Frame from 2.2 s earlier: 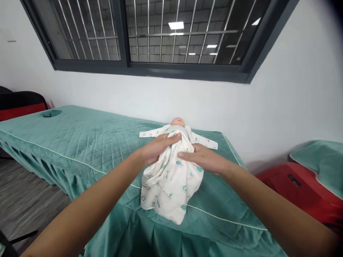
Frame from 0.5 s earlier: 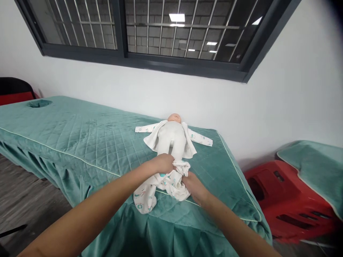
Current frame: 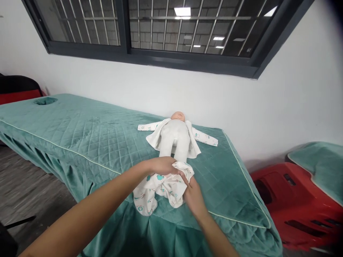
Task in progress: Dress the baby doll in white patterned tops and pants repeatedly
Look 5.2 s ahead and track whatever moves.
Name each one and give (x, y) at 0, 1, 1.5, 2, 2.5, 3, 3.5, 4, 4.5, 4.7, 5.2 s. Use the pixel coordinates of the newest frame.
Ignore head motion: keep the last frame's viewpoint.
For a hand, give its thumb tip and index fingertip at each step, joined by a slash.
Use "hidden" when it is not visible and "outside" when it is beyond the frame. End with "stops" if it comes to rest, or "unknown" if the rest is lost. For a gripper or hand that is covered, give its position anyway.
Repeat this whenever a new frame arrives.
white patterned baby pants: (165, 186) (169, 163) (173, 156) (166, 153) (168, 158) (169, 157) (166, 158) (183, 168) (177, 180) (170, 178) (165, 165)
left hand: (183, 174)/(182, 172) (179, 154)/(185, 148) (173, 136)/(171, 140) (171, 141)/(168, 145) (172, 135)/(170, 140) (171, 136)/(174, 141) (170, 136)/(175, 140) (175, 165)/(177, 165) (164, 178)/(163, 181) (159, 173)/(158, 178) (155, 150)/(156, 152)
right hand: (181, 175)/(178, 168) (195, 146)/(192, 146) (189, 142)/(190, 140) unknown

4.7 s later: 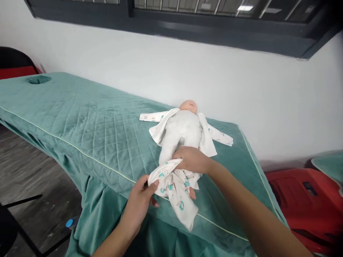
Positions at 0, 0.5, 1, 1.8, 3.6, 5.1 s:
white patterned baby pants: (175, 186) (170, 168) (177, 155) stops
left hand: (162, 180)/(161, 183) (159, 149)/(160, 151) (165, 132)/(169, 131) (188, 128)/(180, 136) (167, 132)/(166, 133) (168, 127)/(168, 128)
right hand: (174, 166)/(177, 166) (176, 151)/(174, 153) (182, 140)/(188, 144) (192, 134)/(192, 136) (198, 138)/(201, 139) (193, 140)/(196, 136)

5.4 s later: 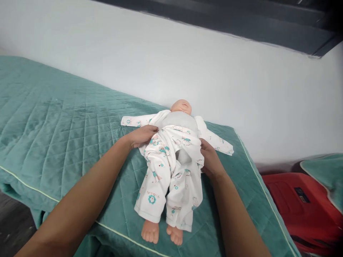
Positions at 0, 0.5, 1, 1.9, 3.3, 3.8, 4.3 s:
left hand: (163, 138)/(162, 138) (161, 138)/(165, 135) (161, 139)/(164, 137) (161, 126)/(162, 129) (174, 118)/(170, 120) (167, 119)/(163, 123) (159, 136)/(161, 132)
right hand: (192, 147)/(192, 143) (197, 149)/(196, 145) (198, 146)/(197, 147) (199, 139)/(200, 138) (189, 126)/(194, 132) (201, 127)/(202, 131) (197, 150)/(198, 146)

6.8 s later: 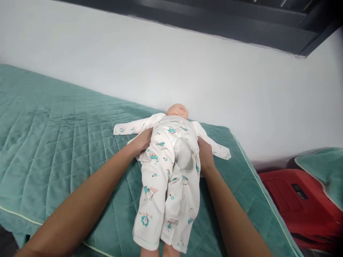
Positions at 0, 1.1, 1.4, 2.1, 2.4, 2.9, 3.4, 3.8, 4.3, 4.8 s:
white patterned baby pants: (169, 178) (169, 175) (169, 174) (169, 175) (167, 180) (168, 190) (165, 189) (163, 187) (167, 192) (171, 180)
left hand: (167, 136)/(167, 133) (172, 125)/(170, 123) (169, 123)/(166, 125) (161, 123)/(163, 122) (147, 178)/(152, 176) (142, 241)/(150, 243) (135, 255)/(143, 256) outside outside (178, 251)/(185, 247)
right hand: (195, 143)/(187, 139) (194, 135)/(194, 134) (185, 128)/(186, 132) (190, 129)/(188, 124) (179, 185)/(175, 175) outside (151, 247)/(149, 251) (167, 245)/(158, 243) outside/(180, 253) outside

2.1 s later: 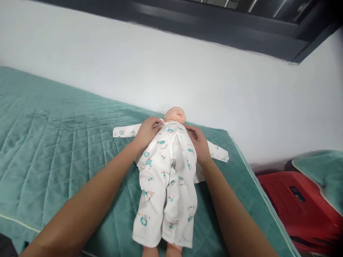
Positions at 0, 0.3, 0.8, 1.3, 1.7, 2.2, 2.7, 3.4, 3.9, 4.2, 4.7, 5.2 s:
white patterned baby pants: (169, 178) (166, 184) (168, 194) (165, 194) (163, 191) (167, 196) (171, 184) (166, 186) (168, 181) (168, 193) stops
white patterned baby top: (171, 137) (171, 137) (171, 137) (171, 137) (171, 137) (171, 137) (171, 137) (171, 137) (171, 137) (171, 137) (171, 147) (178, 145)
baby doll: (171, 144) (171, 144) (171, 144) (171, 144) (171, 144) (171, 144) (171, 144) (171, 144) (171, 146) (173, 154) stops
left hand: (161, 126)/(163, 125) (147, 182)/(152, 180) (143, 247)/(150, 249) outside outside outside (178, 256)/(185, 252) (137, 179)/(145, 167) (159, 171)/(163, 164) (144, 173)/(151, 176) (135, 148)/(130, 146) (171, 151)/(162, 157)
right hand: (189, 132)/(187, 127) (179, 189)/(175, 179) outside (151, 253)/(149, 256) (167, 251)/(159, 248) outside outside (196, 192)/(185, 182) (186, 185)/(176, 184) (190, 193)/(179, 195) (207, 158)/(208, 157) (221, 149)/(214, 151)

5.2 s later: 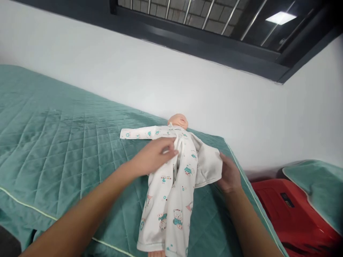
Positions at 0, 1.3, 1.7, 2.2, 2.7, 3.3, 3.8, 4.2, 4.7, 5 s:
white patterned baby top: (180, 148) (175, 154) stops
left hand: (177, 151)/(169, 155) (182, 127)/(183, 128) (181, 127)/(182, 124) (180, 129)/(181, 130) (182, 130)/(181, 132) (181, 129)/(182, 130) (182, 127)/(182, 130) (178, 131)/(180, 128) (176, 131)/(181, 131) (178, 131)/(180, 133)
right hand: (218, 152)/(212, 154) (186, 127)/(183, 128) (182, 129)/(181, 128) (182, 129)/(181, 130) (183, 130)/(182, 129) (183, 131)/(183, 130) (182, 132)/(182, 131) (181, 132)/(182, 132) (183, 131)/(183, 133) (185, 128)/(186, 135)

